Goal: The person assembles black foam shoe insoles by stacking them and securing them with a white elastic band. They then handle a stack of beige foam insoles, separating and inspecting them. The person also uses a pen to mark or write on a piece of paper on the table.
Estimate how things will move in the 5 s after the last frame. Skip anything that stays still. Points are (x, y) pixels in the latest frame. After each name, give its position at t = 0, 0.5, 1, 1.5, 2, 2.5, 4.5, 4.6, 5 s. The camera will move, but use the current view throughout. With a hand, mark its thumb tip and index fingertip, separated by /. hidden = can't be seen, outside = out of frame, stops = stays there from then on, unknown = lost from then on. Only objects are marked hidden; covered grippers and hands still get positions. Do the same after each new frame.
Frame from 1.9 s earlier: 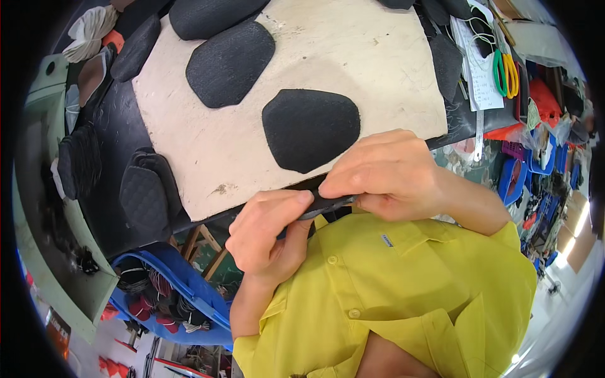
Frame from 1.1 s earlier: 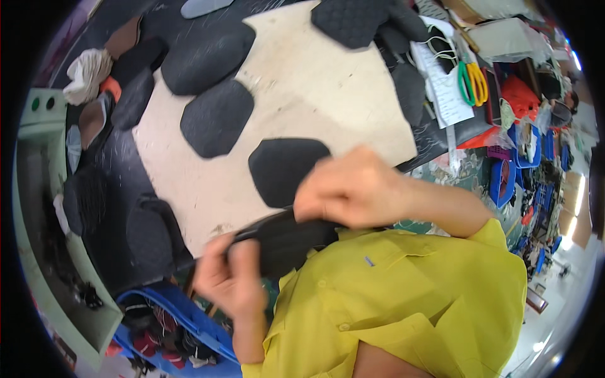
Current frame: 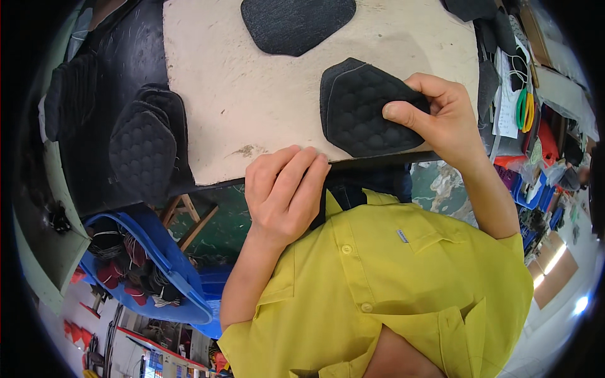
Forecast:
black quilted insole pad: (373, 111) (370, 107) (366, 112) (363, 113) (358, 195) (343, 193) (157, 146) stops
black quilted insole pad: (468, 8) (468, 8) (468, 8) (468, 8) (468, 8) (468, 8) (372, 109) stops
black foam insole piece: (364, 107) (364, 107) (364, 107) (367, 106) (373, 189) (360, 187) hidden hidden hidden
left hand: (315, 166)/(320, 158) (336, 169)/(339, 141) (389, 167)/(350, 103) (389, 183)/(393, 122) (336, 192)/(361, 180) (324, 196)/(345, 184) (358, 165)/(349, 134) (367, 163)/(356, 130) (389, 162)/(360, 114)
right hand: (385, 112)/(390, 110) (378, 107)/(381, 103) (399, 114)/(407, 110) (398, 110)/(409, 102) (391, 190)/(386, 178) (383, 184)/(373, 179) (376, 102)/(387, 95) (375, 101)/(387, 94) (401, 109)/(410, 103)

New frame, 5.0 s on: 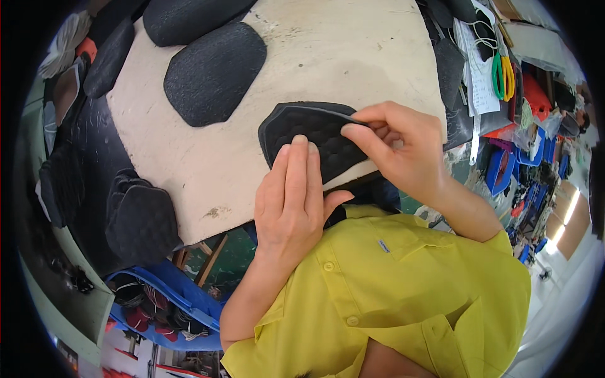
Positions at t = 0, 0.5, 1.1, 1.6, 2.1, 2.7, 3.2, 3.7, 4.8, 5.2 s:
black quilted insole pad: (315, 142) (324, 187) (145, 213) (143, 215) (143, 215) (143, 215) (143, 215) (143, 215) hidden hidden
black quilted insole pad: hidden hidden outside (370, 68) (322, 141) (318, 139) (313, 142) (328, 193) (142, 214) (142, 214)
black quilted insole pad: hidden hidden hidden outside hidden hidden hidden hidden outside (315, 152)
black foam insole piece: (310, 137) (327, 183) hidden hidden hidden hidden hidden hidden hidden hidden
black foam insole piece: hidden (310, 141) (310, 141) (310, 141) (310, 141) (310, 141) (310, 141) (333, 190) hidden hidden
left hand: (349, 188)/(309, 149) (319, 212)/(268, 174) (134, 241)/(118, 235) (275, 209)/(271, 204) (288, 204)/(288, 194) (333, 199)/(304, 165) (357, 193)/(319, 139) (304, 212)/(290, 197) (253, 215)/(251, 214) (280, 207)/(281, 198)
right hand: (348, 132)/(357, 123) (356, 176)/(371, 164) outside (392, 59)/(387, 48) (330, 133)/(335, 126) (320, 134)/(329, 116) (346, 121)/(353, 120) (360, 193)/(371, 185) outside (327, 134)/(328, 126)

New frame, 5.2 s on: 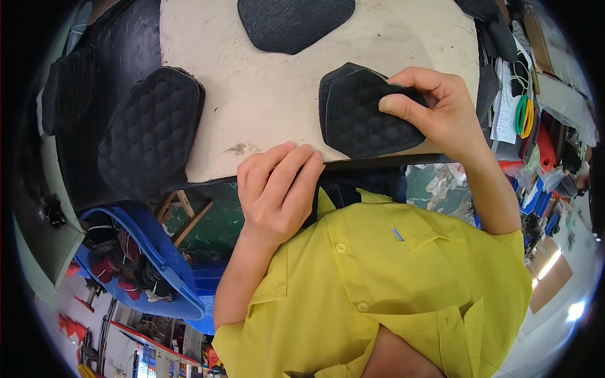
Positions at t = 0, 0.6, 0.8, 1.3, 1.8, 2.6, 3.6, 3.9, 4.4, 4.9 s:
black quilted insole pad: (372, 113) (363, 113) (366, 112) (351, 114) (354, 167) (140, 146) stops
black quilted insole pad: hidden hidden hidden hidden hidden outside (383, 110) (370, 111) (367, 111) (365, 113)
black foam insole piece: (364, 109) (364, 109) (364, 109) (364, 109) (366, 161) hidden hidden hidden hidden hidden
left hand: (308, 166)/(316, 155) (337, 171)/(334, 140) (354, 140)/(349, 107) (378, 175)/(369, 110) (328, 174)/(332, 148) (265, 155)/(260, 139) (321, 169)/(320, 159) (321, 167)/(320, 158) (348, 175)/(332, 139) (390, 171)/(363, 107)
right hand: (382, 104)/(382, 98) (373, 100)/(377, 92) (371, 101)/(374, 84) (391, 106)/(401, 107) (397, 171)/(414, 161) outside (389, 105)/(392, 99) (379, 105)/(380, 103) (371, 105)/(379, 95) (397, 112)/(405, 115)

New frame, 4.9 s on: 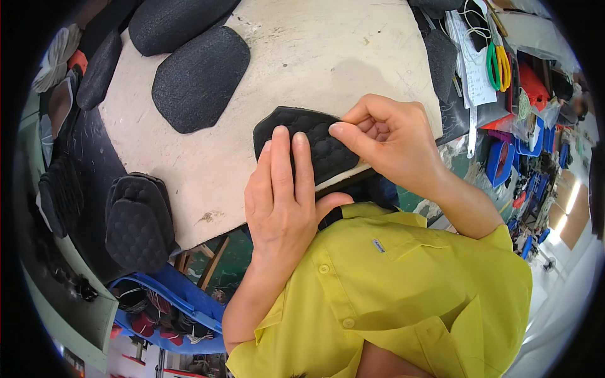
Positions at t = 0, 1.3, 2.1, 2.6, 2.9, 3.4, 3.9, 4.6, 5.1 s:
black quilted insole pad: (307, 145) (134, 242) stops
black quilted insole pad: hidden outside outside (289, 125) (290, 124) (292, 128) (270, 135) (281, 137) (277, 137)
black foam insole piece: (200, 79) (264, 124) (274, 129) stops
left hand: (352, 192)/(303, 139) (232, 219)/(208, 193) (303, 203)/(281, 175) (264, 207)/(258, 199) (266, 203)/(259, 196) (297, 200)/(266, 171) (319, 186)/(263, 149) (347, 199)/(268, 134) (351, 192)/(284, 123)
right hand: (339, 132)/(350, 130) (309, 156)/(293, 121) unknown

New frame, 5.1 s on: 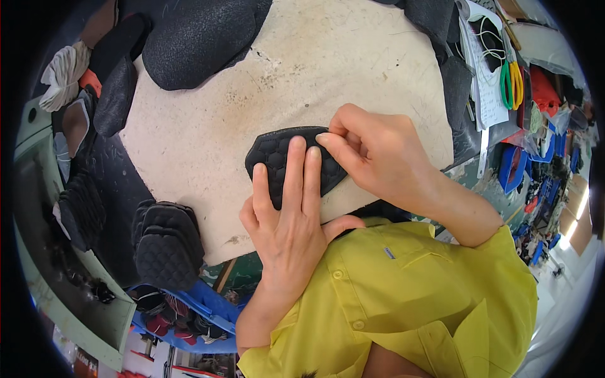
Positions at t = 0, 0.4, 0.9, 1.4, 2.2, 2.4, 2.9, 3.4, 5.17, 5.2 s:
black quilted insole pad: (298, 165) (297, 191) (319, 215) (306, 269) (298, 214) (286, 214) (293, 211) (282, 216) (276, 246) (277, 244)
black foam insole piece: (296, 163) (298, 180) (319, 213) (305, 274) (297, 220) (286, 217) (293, 210) (282, 215) hidden hidden
black foam insole piece: hidden (299, 149) (306, 175) (315, 174) stops
left hand: (366, 218)/(305, 154) (302, 207)/(248, 174) (282, 240)/(283, 239) (290, 286)/(294, 293) (278, 280)/(299, 253) (268, 273)/(290, 245) (270, 254)/(277, 228) (280, 235)/(271, 223) (262, 270)/(260, 240) (266, 269)/(260, 239)
right hand: (329, 138)/(345, 140) (344, 173)/(353, 169) (352, 216)/(342, 173) (329, 296)/(291, 291) (337, 266)/(325, 267) (324, 263)/(312, 265) (313, 241)/(317, 170) (301, 194)/(301, 180) (314, 258)/(310, 237) (311, 255)/(313, 240)

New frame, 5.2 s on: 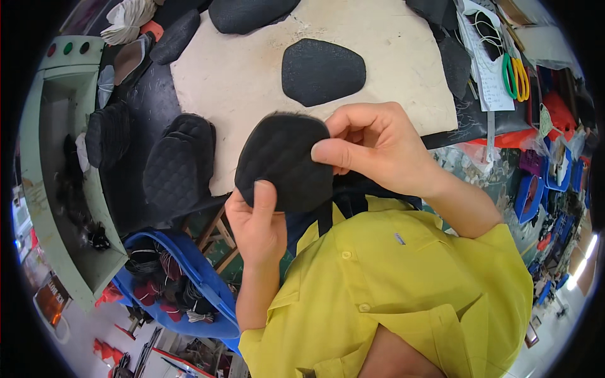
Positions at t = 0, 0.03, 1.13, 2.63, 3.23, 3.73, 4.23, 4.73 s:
black quilted insole pad: (285, 163) (285, 160) (178, 160) hidden hidden hidden hidden hidden
stack of black quilted insoles: (180, 163) (180, 163) (178, 168) (237, 137) (294, 104) (301, 117) (261, 113) (254, 106)
left hand: (265, 182)/(270, 155) (269, 181)/(271, 154) (174, 166)/(140, 175) (286, 181)/(154, 141) (331, 178)/(177, 83) (332, 147)/(219, 77) (252, 108)/(230, 96) (181, 96)/(175, 81)
right hand: (318, 160)/(318, 149) (316, 157)/(320, 152) (207, 142)/(204, 107) (287, 154)/(215, 80) (333, 140)/(287, 21) (327, 150)/(306, 54) (467, 93)/(467, 88) (499, 95)/(490, 87)

